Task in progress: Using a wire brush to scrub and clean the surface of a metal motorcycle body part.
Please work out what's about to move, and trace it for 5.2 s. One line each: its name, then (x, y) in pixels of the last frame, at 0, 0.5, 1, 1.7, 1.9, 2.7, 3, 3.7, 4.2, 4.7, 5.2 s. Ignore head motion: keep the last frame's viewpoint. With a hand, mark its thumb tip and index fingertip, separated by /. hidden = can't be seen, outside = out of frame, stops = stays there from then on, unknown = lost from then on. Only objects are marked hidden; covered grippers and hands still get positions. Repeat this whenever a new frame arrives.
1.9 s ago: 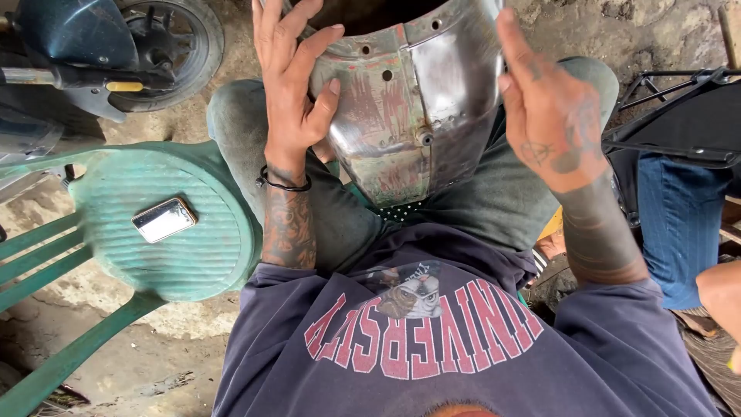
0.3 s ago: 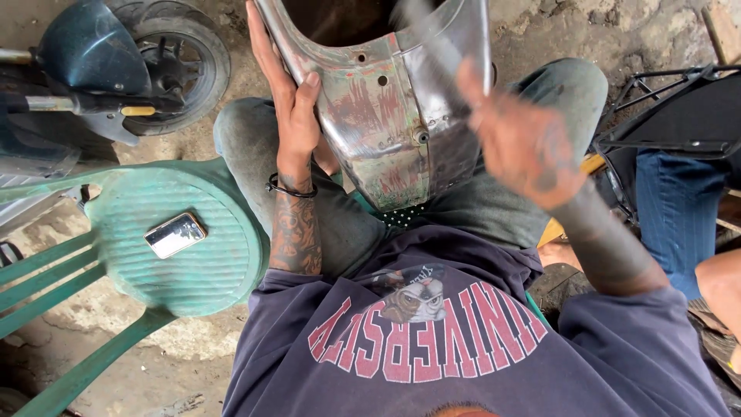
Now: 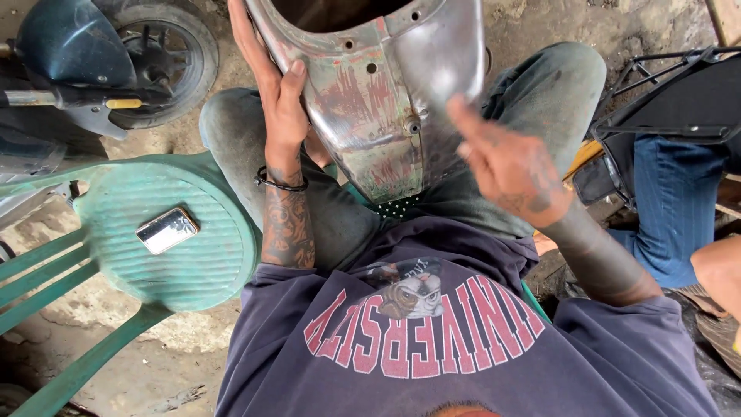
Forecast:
wire brush with red handle: (431, 76) (471, 69) (475, 39) (461, 16) (456, 9) outside outside (401, 1) (402, 1) (393, 5) outside
left hand: (291, 68)/(236, 15) (286, 69)/(237, 28) (285, 70)/(236, 32) (290, 69)/(240, 31) (290, 70)/(236, 27) (292, 59)/outside (291, 57)/outside (292, 61)/outside (295, 59)/outside (294, 62)/outside (290, 58)/(232, 1)
right hand: (477, 133)/(472, 126) (487, 138)/(494, 93) (482, 95)/(484, 46) (461, 39)/outside (451, 59)/(445, 5) (455, 69)/(462, 3) (453, 65)/outside (451, 74)/(444, 12) (450, 80)/(446, 16) (464, 65)/outside (448, 78)/(438, 19)

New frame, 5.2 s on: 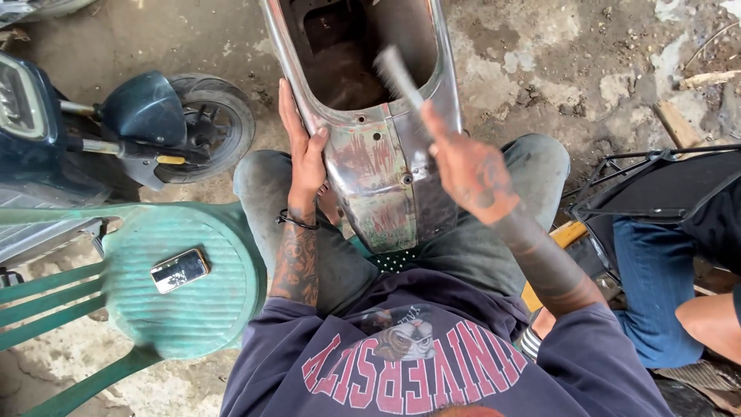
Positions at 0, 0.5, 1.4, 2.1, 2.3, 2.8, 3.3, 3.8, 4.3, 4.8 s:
wire brush with red handle: (408, 87) (419, 69) (406, 94) (442, 66) (445, 63) (412, 92) (404, 104) (408, 92) (424, 85) (523, 64)
right hand: (438, 146)/(430, 104) (443, 137)/(442, 94) (444, 143)/(436, 102) (454, 135)/(455, 86) (442, 149)/(438, 96) (441, 148)/(437, 103) (441, 151)/(436, 104) (441, 135)/(445, 93) (457, 118)/(452, 131) (520, 84)/(536, 43)

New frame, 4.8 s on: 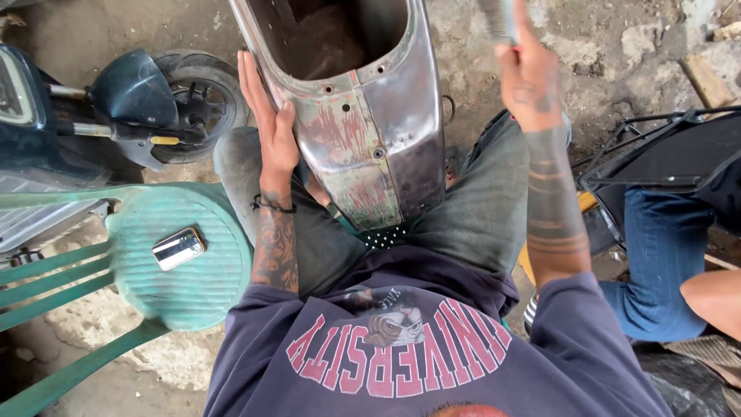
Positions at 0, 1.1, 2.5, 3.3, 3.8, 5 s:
wire brush with red handle: (501, 21) (513, 53) (422, 102) (427, 108) (429, 113) (419, 101)
left hand: (285, 101)/(250, 60) (400, 108)/(415, 83) (341, 83)/(333, 88) (339, 80)/(330, 85) stops
right hand: (496, 45)/outside (507, 76)/(527, 42) (447, 160)/(440, 115) (449, 165)/(444, 120) (450, 175)/(446, 130) (435, 164)/(434, 121)

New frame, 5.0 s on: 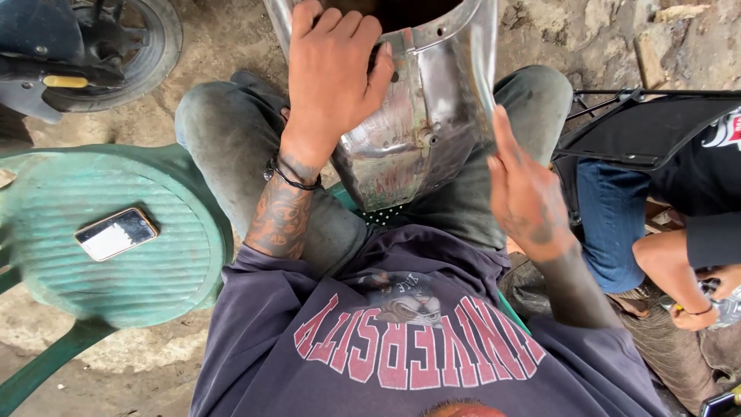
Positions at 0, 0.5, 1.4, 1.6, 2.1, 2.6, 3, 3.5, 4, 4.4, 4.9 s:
wire brush with red handle: (484, 81) (482, 35) (487, 59) (482, 33) (485, 41) (485, 40) (488, 91) (487, 86) (483, 71) (485, 33) (485, 32)
right hand: (493, 156)/(501, 107) (488, 93)/(501, 36) (498, 137)/(507, 83) (492, 79)/(493, 13) (495, 84)/(504, 20) (494, 83)/(501, 25) (502, 161)/(506, 110) (497, 159)/(504, 107) (491, 144)/(502, 95) (487, 51)/(487, 14) (488, 53)/(493, 13)

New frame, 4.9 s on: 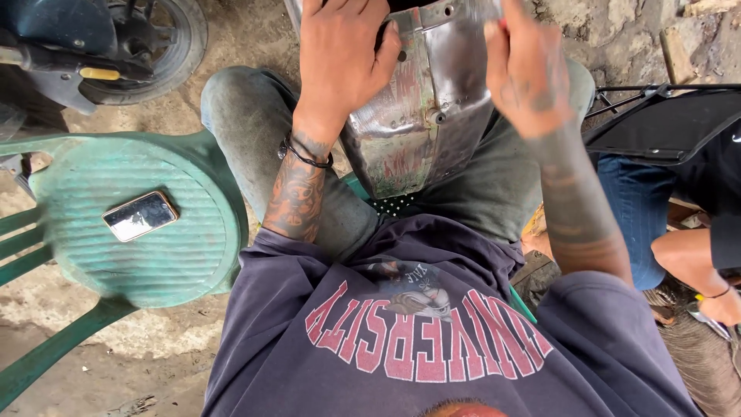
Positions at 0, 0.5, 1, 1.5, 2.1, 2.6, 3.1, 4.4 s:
wire brush with red handle: (489, 12) (488, 22) (486, 32) (497, 46) (486, 26) (487, 27) (486, 16) (492, 20)
left hand: (392, 25)/(381, 26) (392, 24)/(385, 17) (390, 26)/(385, 27) (390, 24)/(393, 13) (391, 25)/(385, 22) (391, 24)/(387, 15) (391, 25)/(383, 23) (386, 18)/(383, 23)
right hand: (492, 33)/outside (493, 53)/(499, 1) (490, 67)/(501, 15) (499, 92)/(514, 36) (488, 58)/(497, 2) (494, 60)/(505, 5) (489, 43)/outside (476, 51)/(486, 10)

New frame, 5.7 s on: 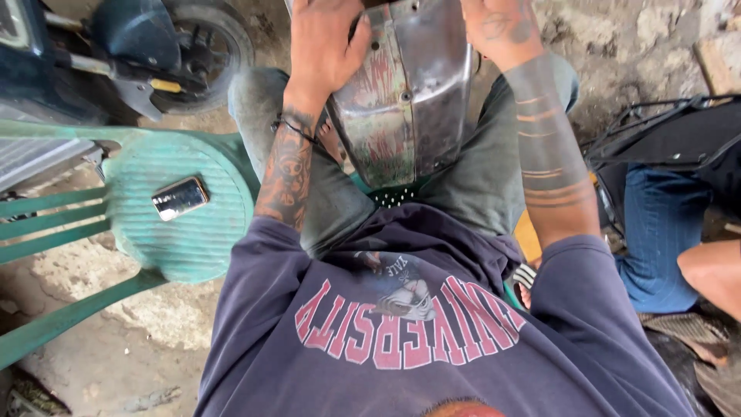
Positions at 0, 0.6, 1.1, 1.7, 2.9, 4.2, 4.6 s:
wire brush with red handle: hidden (545, 1) (533, 10) (533, 13) (528, 16) stops
right hand: (460, 8)/(467, 14) (527, 44)/(553, 7) (521, 47)/(545, 10) (522, 50)/(546, 13) (517, 50)/(540, 15) stops

